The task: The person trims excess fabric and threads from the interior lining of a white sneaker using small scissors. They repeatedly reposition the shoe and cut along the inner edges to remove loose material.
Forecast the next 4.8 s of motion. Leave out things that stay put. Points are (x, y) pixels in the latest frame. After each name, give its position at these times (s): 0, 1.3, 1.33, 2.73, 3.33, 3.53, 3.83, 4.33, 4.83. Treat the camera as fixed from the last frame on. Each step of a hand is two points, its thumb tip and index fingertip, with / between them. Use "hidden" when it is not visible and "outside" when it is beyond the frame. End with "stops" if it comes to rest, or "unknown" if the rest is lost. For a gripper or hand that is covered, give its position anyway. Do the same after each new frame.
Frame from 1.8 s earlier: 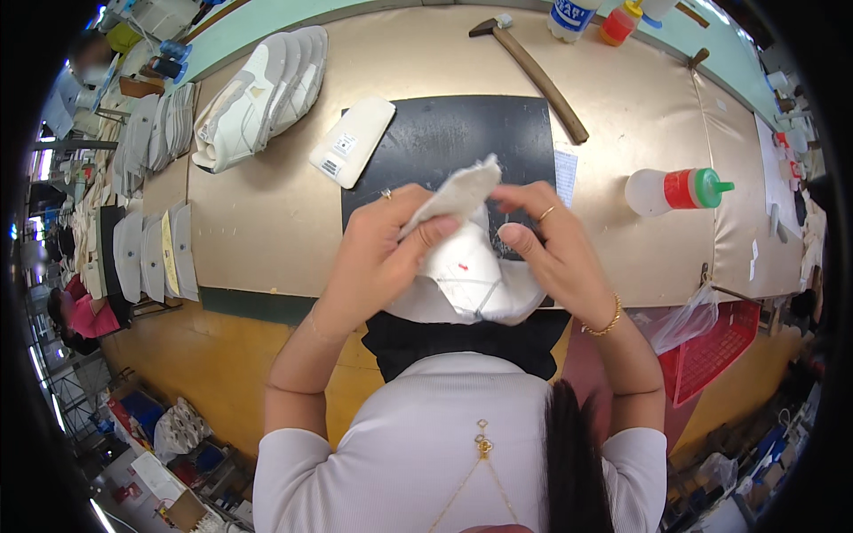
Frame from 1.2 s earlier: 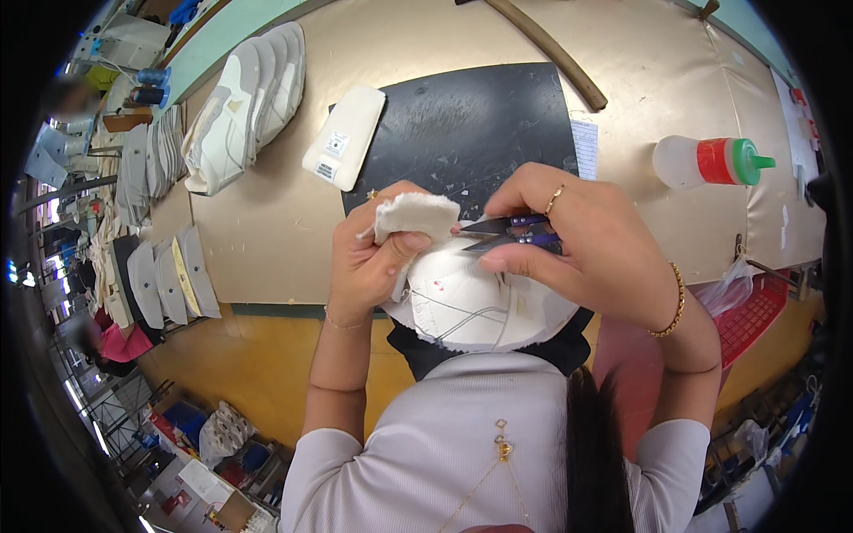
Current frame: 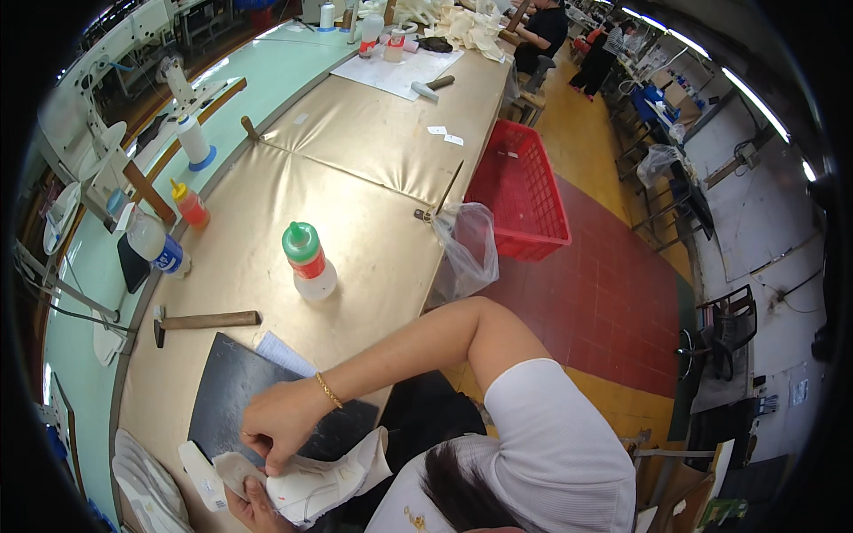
white sneaker upper with lining: (317, 482) (297, 476) (297, 476) (297, 477) (298, 476) (300, 476) (301, 476) (301, 479) (302, 484)
small purple thread snips: hidden (295, 431) (296, 431) (301, 442) (300, 443) (301, 444) (303, 438) (301, 439) (300, 456)
left hand: (248, 475)/(242, 460) (263, 474)/(263, 473) (265, 473)/(264, 470) (274, 466)/(273, 466) (271, 468)/(272, 464) (275, 466)/(273, 464) (278, 463)/(277, 464) (276, 466)/(275, 463) (269, 482)/(263, 473)
right hand: (282, 475)/(279, 453) (299, 473)/(291, 447) (298, 471)/(284, 441) (306, 457)/(296, 439) (304, 459)/(299, 441) (306, 459)/(298, 441) stops

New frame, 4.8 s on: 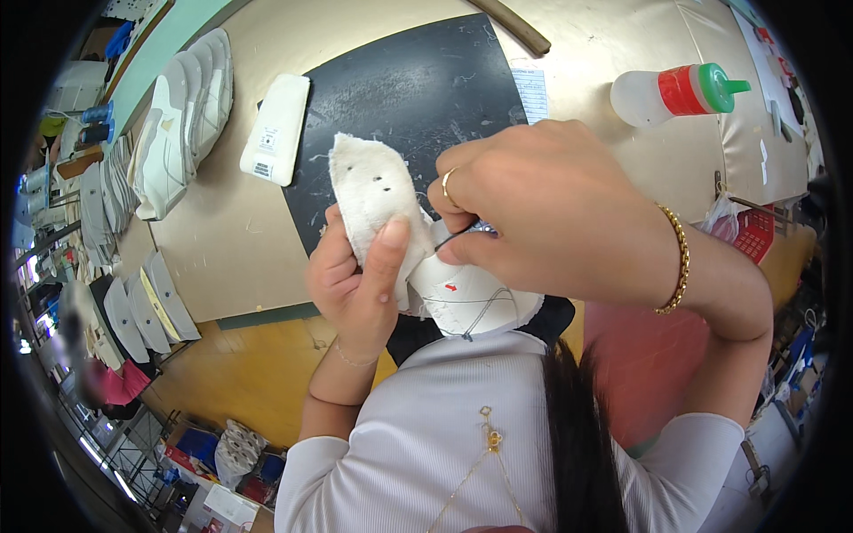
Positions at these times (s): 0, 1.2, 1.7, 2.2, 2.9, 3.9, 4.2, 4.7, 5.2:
white sneaker upper with lining: (433, 266) (422, 275) (431, 277) (427, 278) (450, 269) stops
small purple thread snips: (471, 231) (498, 219) (491, 244) (495, 242) (509, 192) (521, 235) (528, 217) (514, 239) (515, 228)
left hand: (390, 226)/(387, 204) (384, 259)/(372, 246) (413, 251)/(398, 235) (409, 250)/(398, 233) (305, 303)/(413, 255) (446, 281)/(437, 267) (442, 243)/(429, 237) (446, 237)/(434, 236) (456, 234)/(443, 230)
right hand: (474, 251)/(493, 217) (443, 264)/(457, 210) (470, 262)/(490, 237) (471, 258)/(493, 239) (462, 252)/(473, 218) (474, 282)/(481, 253) (472, 263)/(484, 209) (489, 257)/(516, 230) (496, 245)/(523, 220)

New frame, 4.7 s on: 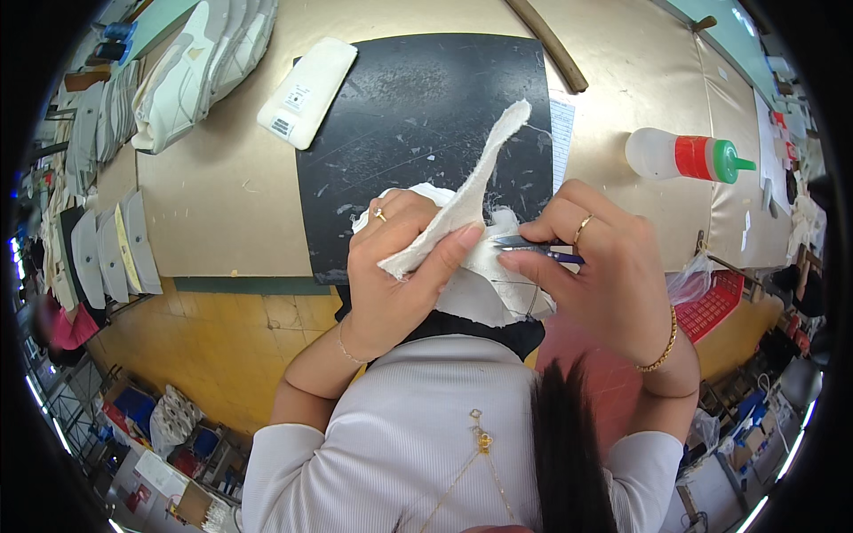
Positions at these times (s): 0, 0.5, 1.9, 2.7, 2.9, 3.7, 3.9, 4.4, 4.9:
white sneaker upper with lining: (480, 260) (477, 264) (474, 241) (473, 248) (473, 248) (462, 248) (455, 243) (464, 242) (463, 244)
small purple thread snips: (537, 249) (540, 240) (566, 217) (543, 234) (541, 231) (535, 230) (540, 226) (541, 237) (532, 228)
left hand: (473, 234)/(460, 231) (484, 234)/(471, 227) (464, 200)/(458, 190) (468, 217)/(459, 202) (473, 222)/(465, 207) (439, 225)/(431, 190) (409, 203)/(409, 172) (437, 213)/(436, 190) (452, 209)/(449, 198)
right hand: (511, 261)/(541, 241) (518, 252)/(549, 234) (505, 238)/(528, 203) (526, 243)/(539, 221) (525, 241)/(542, 221) (480, 268)/(498, 241) (484, 262)/(498, 240) (525, 252)/(541, 215) (525, 242)/(544, 221)

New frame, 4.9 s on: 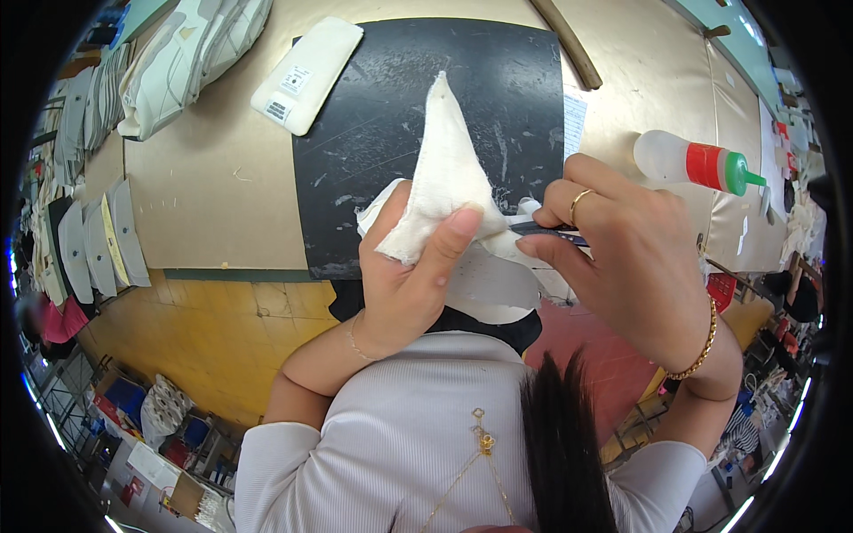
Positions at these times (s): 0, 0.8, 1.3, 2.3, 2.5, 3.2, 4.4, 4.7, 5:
white sneaker upper with lining: (480, 247) (473, 242) (471, 242) (480, 243) (476, 240) (330, 248) (455, 101) (460, 98) (467, 102)
small purple thread snips: (549, 231) (546, 219) (565, 222) (549, 253) (544, 247) (630, 134) (528, 139) stops
left hand: (471, 210)/(465, 196) (455, 195)/(453, 169) (415, 207)/(415, 171) (445, 220)/(447, 182) (429, 217)/(432, 181) (203, 462)/(257, 264) (372, 163)/(307, 84) (363, 160)/(305, 83) (376, 159)/(327, 74)
right hand: (541, 245)/(562, 225) (501, 260)/(515, 220) (517, 244)/(538, 200) (542, 261)/(563, 252) (535, 262)/(555, 244) (569, 214)/(593, 120) (529, 160)/(557, 131) (536, 162)/(563, 134) (535, 165)/(563, 146)

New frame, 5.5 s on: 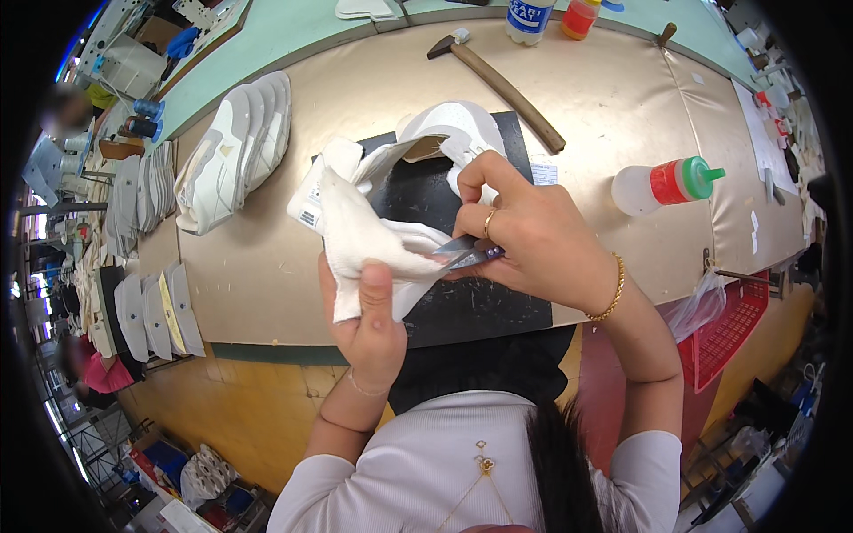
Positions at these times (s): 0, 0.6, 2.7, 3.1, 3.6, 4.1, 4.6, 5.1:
white sneaker upper with lining: (400, 220) (402, 220) (442, 194) (449, 190) (469, 193) (462, 193) (473, 190) (480, 190)
small purple thread snips: (469, 252) (486, 250) (489, 216) (495, 208) (509, 209) (530, 222) (533, 221) (521, 213)
left hand: (361, 262)/(344, 215) (390, 261)/(314, 198) (449, 229)/(349, 155) (459, 222)/(365, 146) (480, 232)/(392, 159) (476, 234)/(399, 157) (477, 226)/(399, 151) (490, 230)/(408, 156)
right hand: (455, 273)/(474, 241) (462, 270)/(464, 240) (499, 230)/(508, 210) (503, 224)/(514, 200) (523, 226)/(526, 209) (500, 232)/(499, 189) (525, 233)/(544, 210) (530, 227)/(542, 212)

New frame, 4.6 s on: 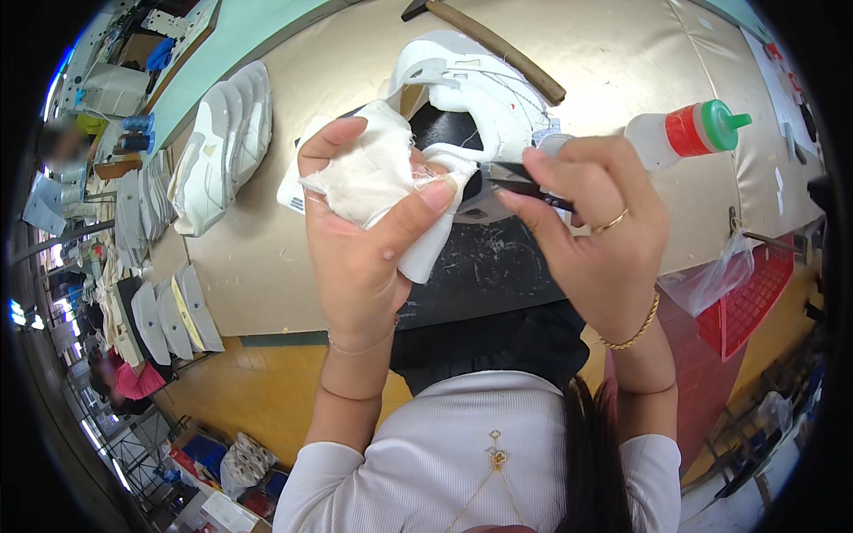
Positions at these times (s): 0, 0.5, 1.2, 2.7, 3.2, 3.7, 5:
white sneaker upper with lining: (440, 153) (450, 153) (456, 158) (463, 141) (413, 170) (402, 197) (448, 148)
small purple thread snips: (522, 183) (508, 174) (550, 209) (541, 180) (529, 194) (504, 194) (512, 193)
left hand: (448, 196)/(352, 123) (465, 199)/(363, 126) (457, 204)/(375, 125) (488, 203)/(423, 120) (407, 197)/(327, 158) (324, 232)/(244, 191) (438, 175)/(427, 164)
right hand: (516, 198)/(533, 168) (522, 190)/(532, 171) (510, 197)/(519, 163) (542, 186)/(564, 188) (497, 219)/(516, 188) (467, 222)/(490, 188) (490, 196)/(510, 174)

